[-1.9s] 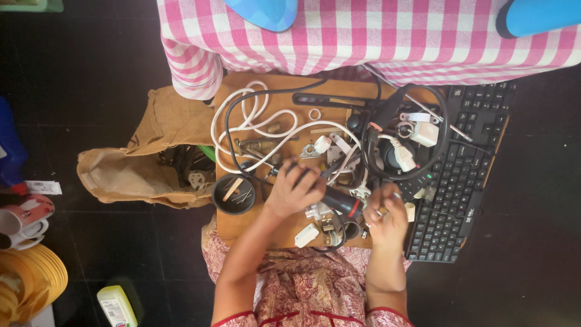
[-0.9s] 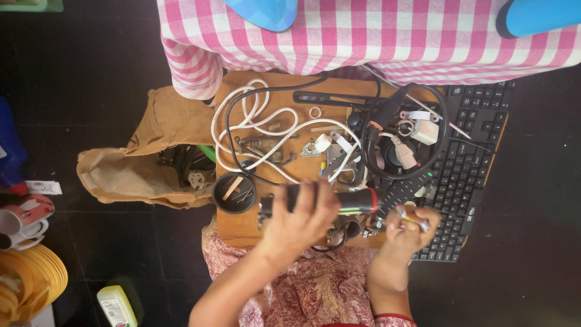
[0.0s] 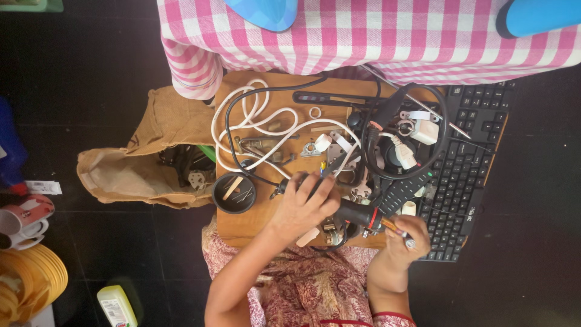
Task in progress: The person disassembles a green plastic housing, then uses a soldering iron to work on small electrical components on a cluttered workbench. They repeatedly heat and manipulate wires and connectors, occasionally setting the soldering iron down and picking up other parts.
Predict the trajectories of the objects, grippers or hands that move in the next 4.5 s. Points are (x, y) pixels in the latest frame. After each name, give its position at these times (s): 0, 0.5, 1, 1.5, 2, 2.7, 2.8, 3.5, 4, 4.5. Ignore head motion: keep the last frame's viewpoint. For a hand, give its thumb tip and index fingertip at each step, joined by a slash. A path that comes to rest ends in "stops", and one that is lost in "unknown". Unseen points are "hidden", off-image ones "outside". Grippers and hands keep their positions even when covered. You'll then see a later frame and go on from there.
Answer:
black flashlight body with red ring: (334, 205) (328, 189) (320, 185) (319, 186) stops
black flashlight head cap: (310, 187) (312, 173) (308, 170) (306, 171) (306, 171) (309, 174) stops
gold and purple AA battery: (392, 226) (382, 213) (366, 208) (386, 198) (383, 213) (369, 214) (365, 214) hidden hidden hidden
gold and purple AA battery: (408, 240) (400, 223) (377, 218) (385, 218) (383, 220) (380, 223) (382, 218) (397, 186) (388, 219) (369, 216)
left hand: (328, 199)/(333, 194) (326, 181)/(329, 180) (318, 179)/(322, 175) (316, 177)/(319, 174) (317, 174)/(320, 175) (320, 184)/(324, 180) stops
right hand: (393, 226)/(401, 224) (380, 213)/(390, 208) (359, 207)/(367, 199) (396, 200)/(385, 188) (387, 226)/(383, 208) (368, 218)/(385, 216) (360, 217)/(375, 215) (406, 198)/(412, 186) (403, 221)/(397, 208) (374, 223)/(389, 223)

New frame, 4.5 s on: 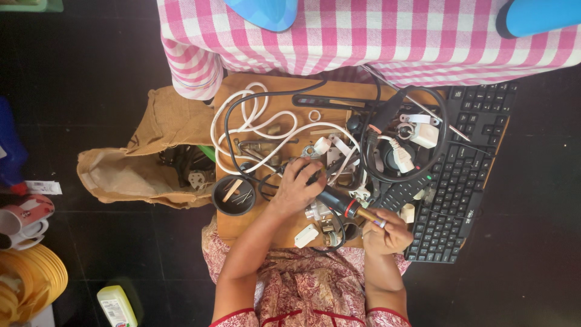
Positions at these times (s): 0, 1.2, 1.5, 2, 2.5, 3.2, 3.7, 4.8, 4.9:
black flashlight body with red ring: (320, 191) (325, 210) (334, 228) (310, 181) (310, 176) (313, 179) (316, 179) (337, 181) (337, 180)
black flashlight head cap: (310, 175) (318, 190) (338, 204) (389, 196) (379, 191) (364, 193) (368, 192) (390, 193) (390, 192)
left hand: (318, 183)/(324, 180) (324, 205)/(332, 197) (323, 231)/(341, 217) (308, 179)/(314, 169) (310, 174)/(318, 165) (311, 179)/(321, 169) (314, 178)/(325, 170) (336, 177)/(338, 174) (336, 178)/(338, 175)
right hand: (375, 224)/(390, 223) (365, 204)/(364, 191) (342, 205)/(346, 180) (406, 202)/(403, 183) (375, 203)/(388, 186) (364, 204)/(371, 194) (363, 202)/(375, 193) (403, 201)/(388, 185) (406, 198)/(387, 181)

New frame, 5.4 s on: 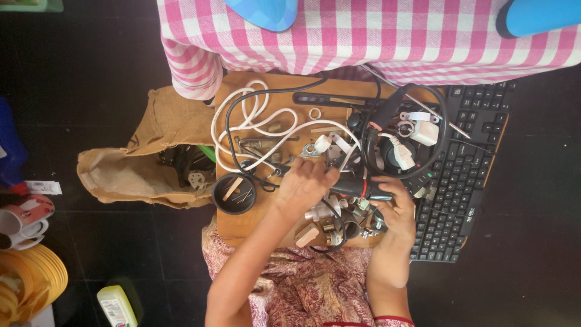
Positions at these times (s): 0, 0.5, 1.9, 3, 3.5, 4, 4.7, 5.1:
black flashlight body with red ring: (325, 180) (327, 180) (327, 190) (330, 192) (328, 192) (349, 229) (345, 215) (341, 197)
black flashlight head cap: (380, 191) (381, 186) (382, 200) (385, 201) (381, 206) (388, 247) (394, 239) (382, 239)
left hand: (323, 178)/(325, 176) (326, 177)/(327, 173) (325, 186)/(327, 182) (328, 188)/(329, 185) (326, 188)/(329, 187) (344, 239)/(353, 231) (341, 220)/(348, 213) (347, 194)/(349, 193)
right hand: (372, 200)/(381, 185) (374, 196)/(383, 184) (370, 210)/(381, 190) (395, 210)/(384, 192) (378, 212)/(382, 191) (414, 257)/(406, 269) (373, 250)/(379, 231) (361, 235)/(376, 227)

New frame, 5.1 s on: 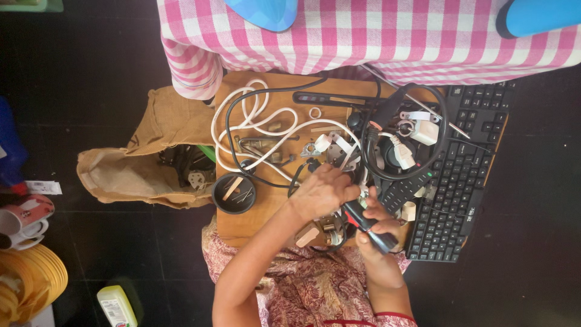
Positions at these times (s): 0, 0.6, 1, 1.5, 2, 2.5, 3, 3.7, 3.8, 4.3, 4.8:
black flashlight body with red ring: (341, 197) (323, 183) (331, 203) (326, 223) (355, 235) (364, 230) (378, 214) (370, 229) (370, 229) (371, 247) (369, 254)
black flashlight head cap: (382, 239) (370, 215) (384, 205) (379, 215) (326, 243) (363, 231) (383, 209) (359, 249) (357, 251) (351, 270) (352, 285)
left hand: (347, 194)/(349, 193) (329, 171)/(331, 174) (329, 177)/(333, 187) (321, 202)/(324, 202) (369, 263)/(370, 230) (330, 241)/(355, 190) (323, 194)/(323, 170) (316, 199)/(316, 175) (318, 200)/(317, 177) (326, 207)/(323, 188) (329, 206)/(326, 189)
right hand: (361, 235)/(376, 227) (387, 231)/(384, 211) (430, 209)/(410, 204) (434, 206)/(414, 192) (377, 235)/(364, 205) (378, 235)/(358, 214) (392, 222)/(394, 201) (365, 243)/(362, 218) (362, 241)/(360, 219) (364, 272)/(358, 242) (361, 282)/(352, 255)

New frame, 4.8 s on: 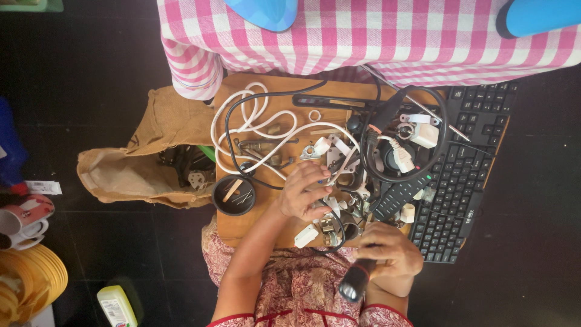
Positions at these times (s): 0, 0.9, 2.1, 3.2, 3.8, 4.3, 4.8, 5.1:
black flashlight body with red ring: (370, 254) (361, 209) (347, 188) (389, 201) (366, 194) (282, 193) (294, 224) (297, 221)
black flashlight head cap: (353, 285) (335, 225) (316, 169) (369, 162) (350, 157) (328, 186) (343, 259) (343, 264)
left hand: (330, 207)/(328, 189) (344, 240)/(339, 217) (313, 175)/(315, 156) (368, 186)/(367, 149) (367, 185)/(361, 159) (312, 205)/(314, 172) (323, 236)/(325, 229) (319, 237)/(330, 239)
right hand: (362, 283)/(353, 256) (345, 212)/(359, 191) (353, 196)/(366, 186) (416, 209)/(381, 207) (360, 199)/(380, 190) (359, 190)/(371, 178) stops

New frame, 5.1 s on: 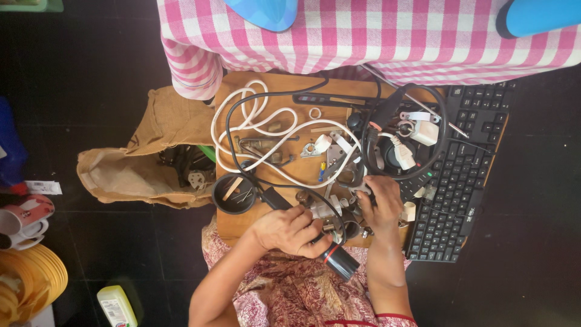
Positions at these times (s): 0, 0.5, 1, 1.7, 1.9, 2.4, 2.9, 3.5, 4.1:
black flashlight body with red ring: (297, 221) (296, 210) (297, 209) (265, 183) (268, 185) (275, 187) (284, 191) stops
black flashlight head cap: (342, 263) (340, 248) (336, 256) (317, 173) (321, 175) (320, 165) (306, 155) (294, 142) (315, 174)
left hand: (319, 236)/(330, 238) (317, 226)/(326, 225) (316, 222)/(321, 229) (303, 187)/(289, 161) (304, 187)/(294, 161) (303, 189)/(297, 154) (299, 188)/(293, 161) (294, 177)/(293, 148) (295, 198)/(302, 171)

